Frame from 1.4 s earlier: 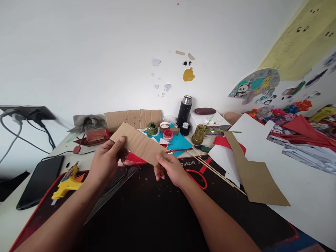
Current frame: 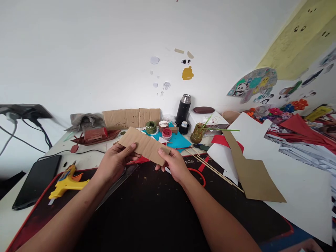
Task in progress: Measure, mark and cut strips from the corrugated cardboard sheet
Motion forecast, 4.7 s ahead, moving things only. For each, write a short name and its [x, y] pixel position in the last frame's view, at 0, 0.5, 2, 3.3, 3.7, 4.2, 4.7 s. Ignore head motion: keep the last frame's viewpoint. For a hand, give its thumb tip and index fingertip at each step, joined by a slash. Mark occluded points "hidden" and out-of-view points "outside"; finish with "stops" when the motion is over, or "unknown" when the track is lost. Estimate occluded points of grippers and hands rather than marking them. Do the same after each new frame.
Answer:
corrugated cardboard strip: [145, 146] [144, 152] [146, 154] [143, 180] [137, 175] [150, 140] [154, 139]
left hand: [139, 145]/[136, 144] [129, 141]/[126, 143] [141, 154]/[142, 149] [157, 169]/[155, 173] [150, 159]/[148, 158] [133, 138]/[146, 149] [157, 158]/[152, 163]
right hand: [158, 149]/[156, 152] [154, 152]/[154, 157] [162, 148]/[161, 154] [157, 149]/[153, 158] [152, 155]/[153, 148] [157, 152]/[155, 157] [151, 155]/[153, 162]

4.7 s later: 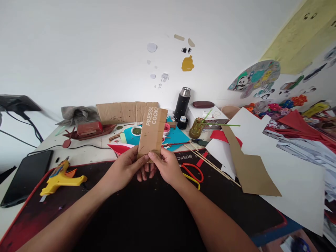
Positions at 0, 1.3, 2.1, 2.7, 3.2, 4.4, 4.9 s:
corrugated cardboard strip: [152, 134] [145, 138] [145, 143] [147, 148] [146, 148] [146, 158] [145, 160]
left hand: [155, 154]/[149, 159] [153, 154]/[147, 155] [153, 156]/[147, 154] [151, 152]/[149, 147] stops

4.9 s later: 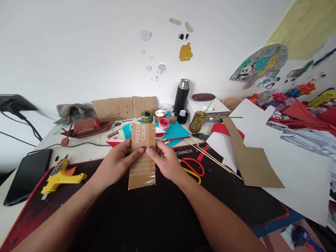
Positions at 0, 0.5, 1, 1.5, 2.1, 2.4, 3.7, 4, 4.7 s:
corrugated cardboard strip: [143, 156] [146, 159] [146, 163] [142, 165] [145, 168] [143, 173] [141, 185] [138, 184] [143, 188]
left hand: [149, 149]/[149, 142] [149, 147]/[149, 143] [149, 149]/[150, 143] [146, 146]/[146, 146] [148, 147]/[147, 146] [149, 148]/[147, 146] [149, 149]/[142, 155] [146, 146]/[141, 153] [150, 149]/[146, 148]

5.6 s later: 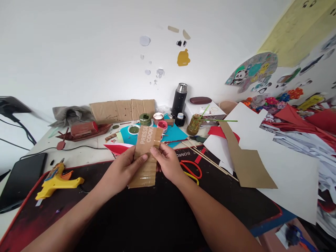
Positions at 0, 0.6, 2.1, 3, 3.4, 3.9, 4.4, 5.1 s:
corrugated cardboard strip: [145, 157] [144, 151] [143, 132] [132, 138] [137, 140] [148, 146] [149, 151] [146, 147]
left hand: [152, 154]/[149, 155] [147, 148]/[146, 146] [151, 150]/[146, 152] [121, 136]/[124, 131] [120, 136]/[123, 131] [138, 147]/[141, 143] [139, 152]/[146, 137] [138, 150]/[139, 132]
right hand: [148, 148]/[149, 152] [148, 148]/[146, 151] [146, 148]/[148, 153] [152, 148]/[152, 134] [170, 132]/[163, 133] [167, 133]/[160, 132] [160, 136]/[151, 145] [165, 136]/[150, 136]

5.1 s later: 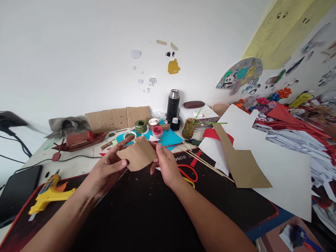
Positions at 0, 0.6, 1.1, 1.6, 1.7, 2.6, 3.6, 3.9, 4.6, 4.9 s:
corrugated cardboard strip: [139, 153] [134, 162] [132, 155] [141, 147] [140, 148] [113, 149] [116, 151] stops
left hand: [130, 157]/[132, 140] [128, 184]/[133, 141] [133, 170]/[131, 145] [109, 148]/[117, 129] [111, 148]/[119, 131] [115, 159]/[120, 135] unknown
right hand: [157, 142]/[143, 143] [130, 173]/[137, 142] [130, 174]/[141, 138] [148, 148]/[141, 145] [148, 149]/[141, 147] [138, 160]/[142, 143] [143, 156]/[141, 155] [142, 159]/[141, 157] stops

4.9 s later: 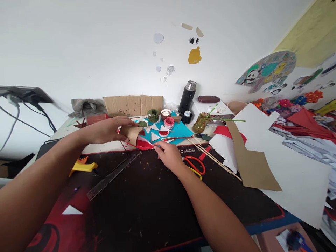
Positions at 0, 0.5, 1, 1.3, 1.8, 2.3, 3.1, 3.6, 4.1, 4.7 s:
corrugated cardboard strip: [132, 134] [132, 137] [132, 138] [134, 141] [133, 141] [133, 141] [130, 130] [146, 134] [143, 139] [141, 141]
left hand: [131, 139]/[139, 127] [130, 139]/[140, 129] [130, 144]/[140, 131] [131, 146]/[141, 133] [131, 146]/[141, 134] [131, 147]/[139, 133] [137, 138]/[132, 119] [131, 126]/[132, 117] [129, 137]/[119, 137] [134, 139]/[132, 130]
right hand: [155, 147]/[151, 146] [155, 147]/[152, 146] [155, 147]/[152, 147] [155, 147]/[152, 146] [155, 147]/[152, 147] [154, 147]/[151, 147] [157, 139]/[151, 143] [157, 141]/[162, 151] [165, 135]/[166, 141] [164, 135]/[165, 141]

